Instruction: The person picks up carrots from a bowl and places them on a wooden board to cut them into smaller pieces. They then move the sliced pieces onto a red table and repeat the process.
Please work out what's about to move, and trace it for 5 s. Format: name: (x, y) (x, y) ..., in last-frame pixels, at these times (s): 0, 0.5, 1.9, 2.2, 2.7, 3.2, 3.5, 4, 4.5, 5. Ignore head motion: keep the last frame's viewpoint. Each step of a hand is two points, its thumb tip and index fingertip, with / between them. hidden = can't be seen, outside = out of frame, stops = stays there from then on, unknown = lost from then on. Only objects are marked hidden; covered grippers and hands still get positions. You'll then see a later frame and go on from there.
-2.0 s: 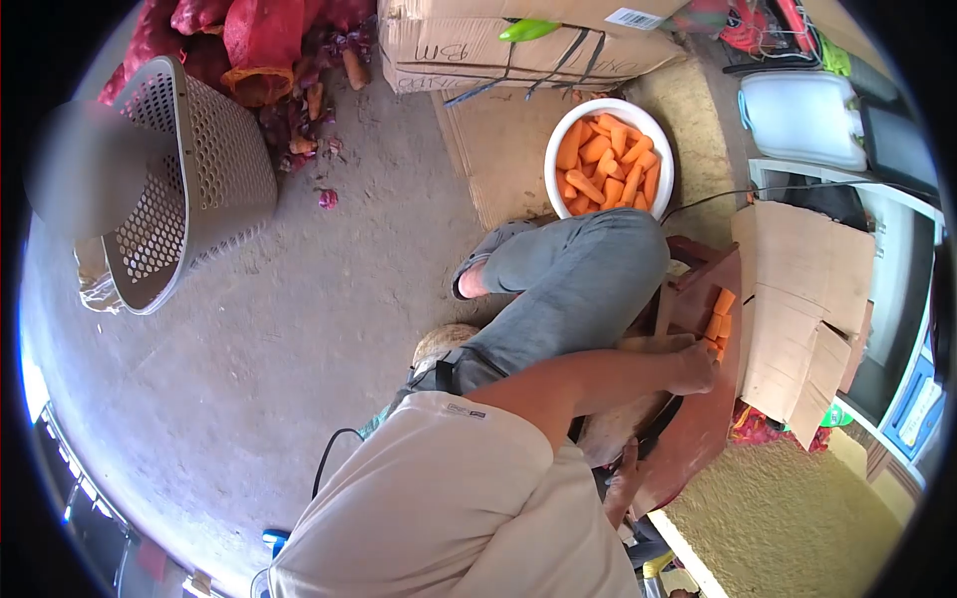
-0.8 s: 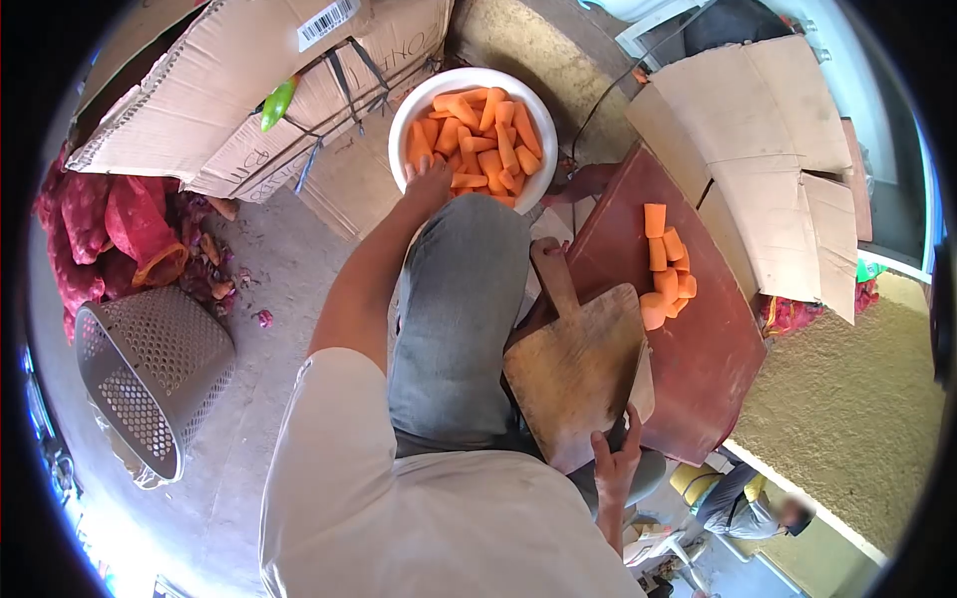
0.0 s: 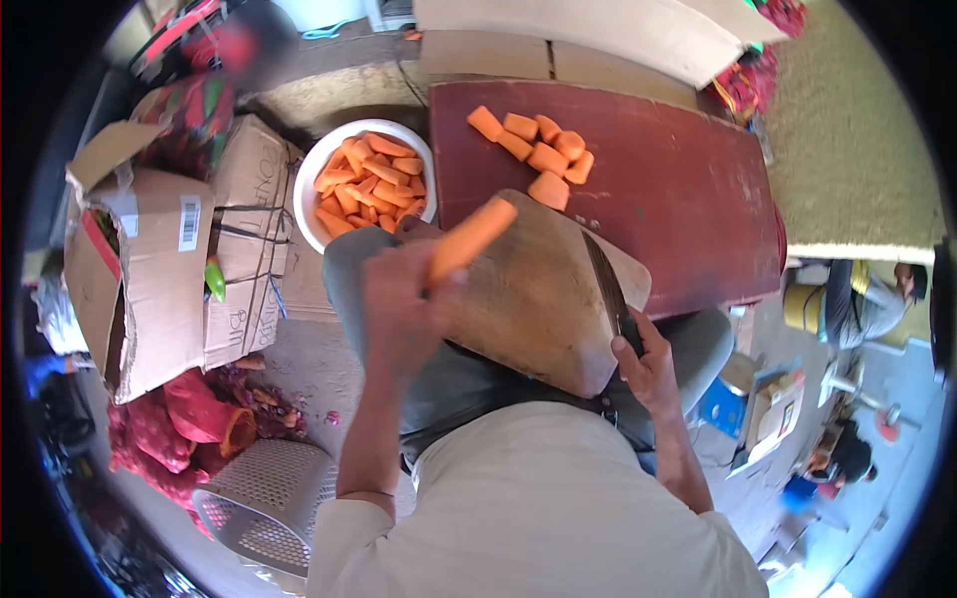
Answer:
patterned kitchen knife: (612, 293) (588, 325) (593, 302) (630, 270) (623, 259) (628, 249) (617, 240) (615, 241) (625, 268) (592, 316)
peeled carrot: (467, 242) (552, 277) (531, 284) (545, 255) (514, 179) (493, 178) (488, 183) (485, 174) (539, 276) (542, 288)
tapered carrot piece: hidden hidden (574, 253) (579, 245) (553, 170) (535, 167) stops
left hand: (457, 275)/(435, 249) (539, 306)/(543, 278) (544, 299)/(538, 258) (565, 279)/(567, 246) (541, 188)/(540, 165) (510, 180)/(502, 152) (466, 186)/(452, 164) (485, 182)/(474, 164) (532, 291)/(532, 264) (535, 305)/(553, 277)
right hand: (611, 340)/(619, 312) (598, 372)/(597, 341) (595, 335)/(599, 307) (631, 315)/(645, 288) (624, 301)/(641, 274) (628, 294)/(644, 272) (613, 289)/(628, 255) (602, 285)/(620, 260) (634, 318)/(648, 296) (606, 362)/(611, 333)

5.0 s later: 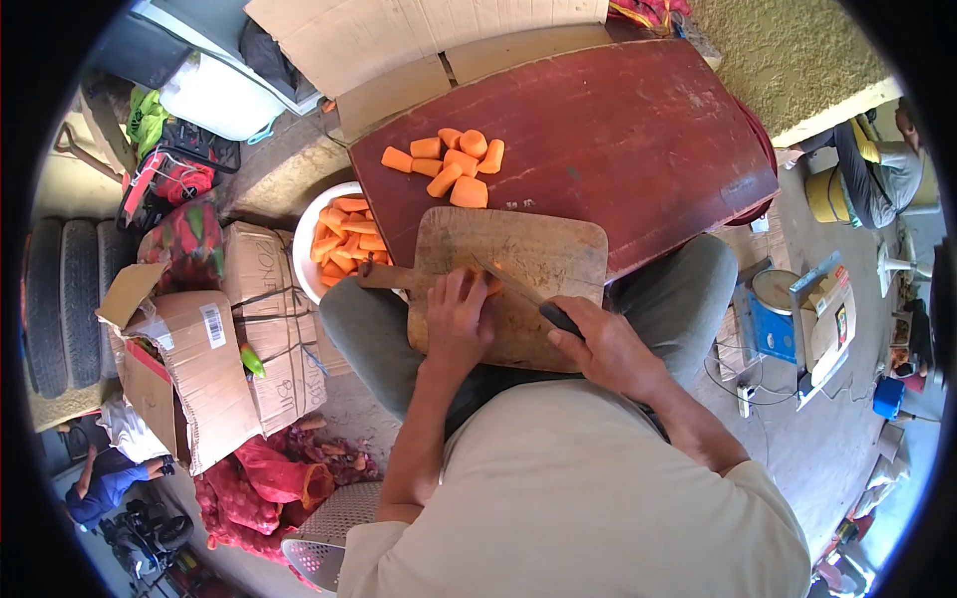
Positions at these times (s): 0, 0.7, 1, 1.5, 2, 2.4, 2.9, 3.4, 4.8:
patterned kitchen knife: (526, 295) (539, 289) (542, 293) (543, 303) (550, 298) (543, 298) (539, 302) (523, 305) (500, 282)
peeled carrot: (484, 284) (484, 266) (484, 270) (473, 269) (472, 269) (479, 277) (487, 282) stops
left hand: (486, 301)/(488, 270) (497, 286)/(469, 249) (495, 291)/(466, 253) (483, 289)/(464, 249) (480, 279)/(462, 241) (487, 290)/(465, 257) (492, 296)/(479, 272) (486, 297)/(486, 277) (495, 303)/(495, 284)
right hand: (555, 334)/(556, 304) (565, 326)/(567, 304) (565, 329)/(566, 307) (568, 338)/(568, 313) (574, 331)/(576, 313) (566, 332)/(567, 307) (556, 334)/(557, 297) (562, 360)/(558, 318) (529, 320)/(530, 297)

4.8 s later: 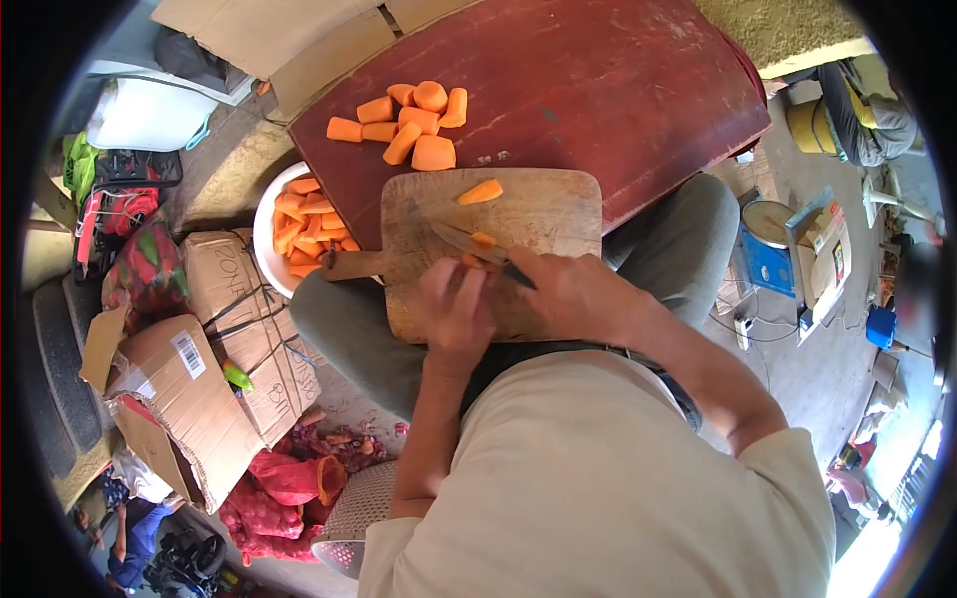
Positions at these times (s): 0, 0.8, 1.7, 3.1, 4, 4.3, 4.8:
patterned kitchen knife: (484, 254) (494, 279) (486, 264) (507, 271) (493, 284) (493, 285) (516, 274)
right hand: (524, 295)/(522, 268) (544, 325)/(536, 290) (527, 303)/(527, 270) (547, 313)/(557, 284) (539, 329)/(552, 305) (544, 330)/(553, 303) (551, 311)/(563, 290)

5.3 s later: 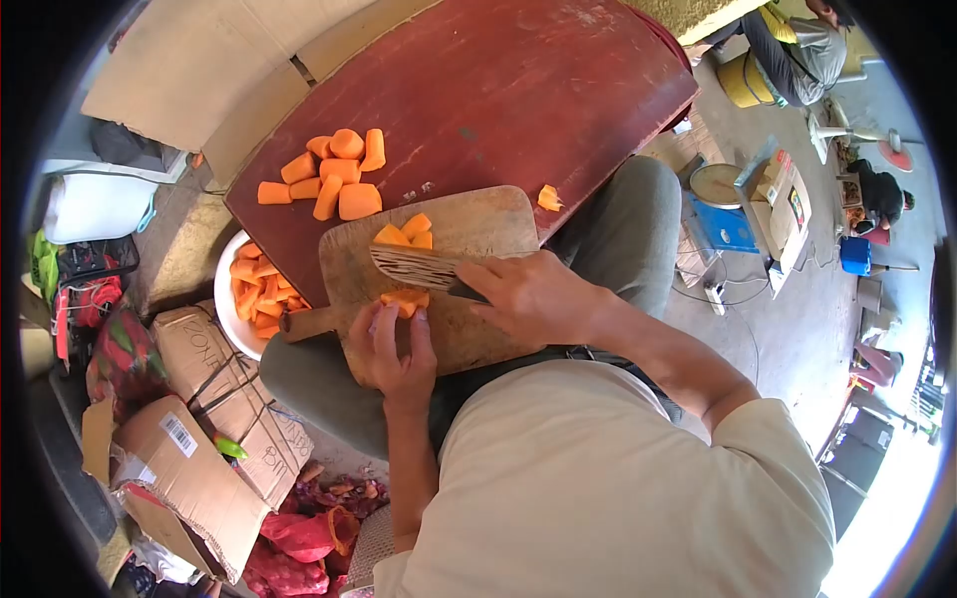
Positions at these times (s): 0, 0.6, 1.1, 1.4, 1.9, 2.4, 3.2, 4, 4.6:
patterned kitchen knife: (428, 271) (459, 266) (459, 266) (459, 266) (432, 276) (436, 330) (429, 330) (446, 321) (430, 332)
small ragged carrot scrap: (549, 197) (548, 203) (447, 175) (387, 163) stops
right hand: (476, 312)/(465, 273) (556, 215)/(543, 187) (531, 196)/(526, 176) (466, 212)/(455, 181) (493, 304)/(474, 267) (492, 360)/(463, 315) (499, 361)/(486, 333) (485, 348)/(475, 313) (489, 361)/(486, 331)

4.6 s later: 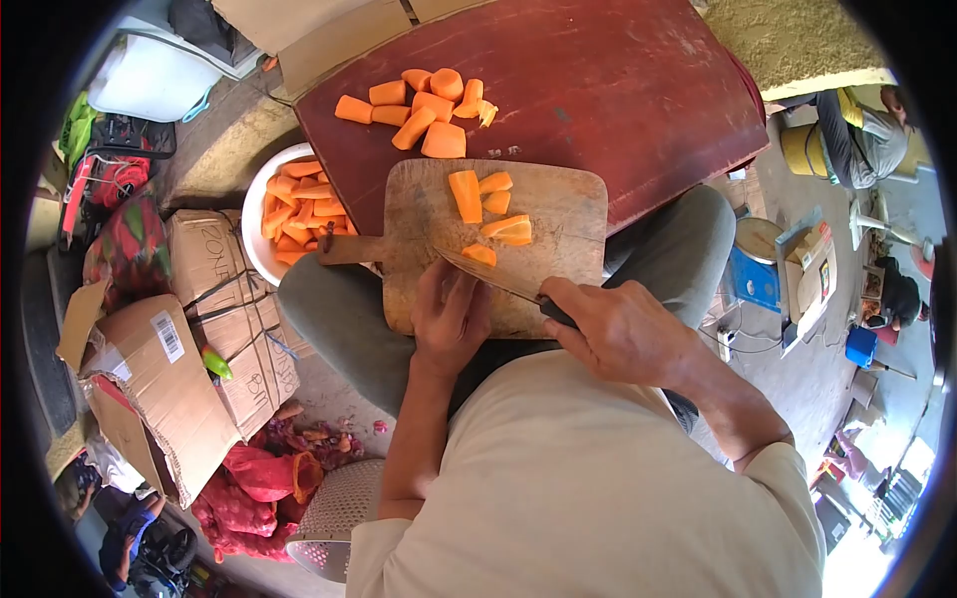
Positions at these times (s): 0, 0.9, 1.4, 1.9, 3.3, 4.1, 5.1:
peeled carrot: (473, 266) (469, 269) (467, 267) (474, 269) (461, 267) (453, 268) (452, 272)
left hand: (479, 280)/(475, 261) (479, 282)/(476, 267) (484, 278)/(475, 260) (483, 279)/(464, 252) (470, 283)/(452, 260) (457, 288)/(443, 261) (462, 284)/(442, 259)
right hand: (552, 329)/(557, 298) (547, 322)/(552, 296) (542, 303)/(549, 276) (547, 310)/(547, 285) (528, 305)/(530, 279) (545, 342)/(547, 306) (548, 330)/(552, 303)

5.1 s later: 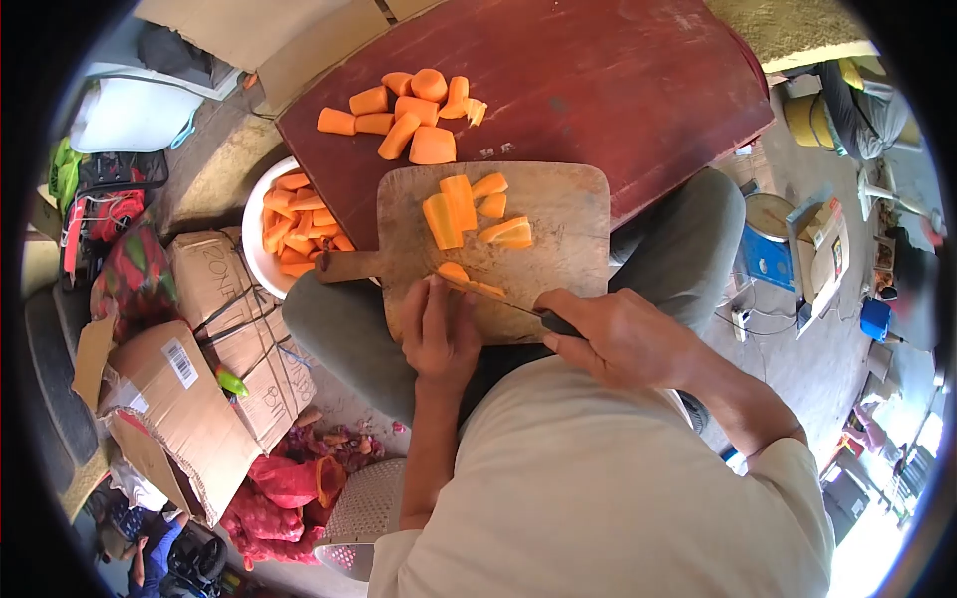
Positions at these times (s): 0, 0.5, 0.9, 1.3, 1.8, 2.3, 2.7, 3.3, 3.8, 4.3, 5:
patterned kitchen knife: (508, 305) (488, 293) (472, 278) (508, 302) (493, 302) (488, 299) (485, 290) (578, 248) (539, 240) (561, 212) (557, 167)
bunch of carrot slices: (473, 211) (473, 211) (473, 211) (473, 211) (473, 211) (473, 211) (473, 211) (469, 220) (464, 208) (489, 169) (472, 133)
left hand: (463, 294)/(438, 273) (460, 293)/(434, 269) (463, 292)/(439, 275) (450, 290)/(438, 276) (442, 289)/(434, 278) (443, 293)/(441, 284) (450, 292)/(444, 283) (478, 260)/(448, 216) (488, 268)/(464, 204) (501, 214)/(494, 165) (463, 146)/(426, 105)
right hand: (551, 343)/(554, 313) (530, 328)/(541, 303) (504, 313)/(514, 288) (546, 341)/(548, 309) (539, 340)/(548, 314) (527, 333)/(538, 308) (521, 326)/(528, 302) (587, 256)/(595, 266) (535, 237)/(529, 242) (556, 213)/(551, 215) (570, 193)/(575, 171)

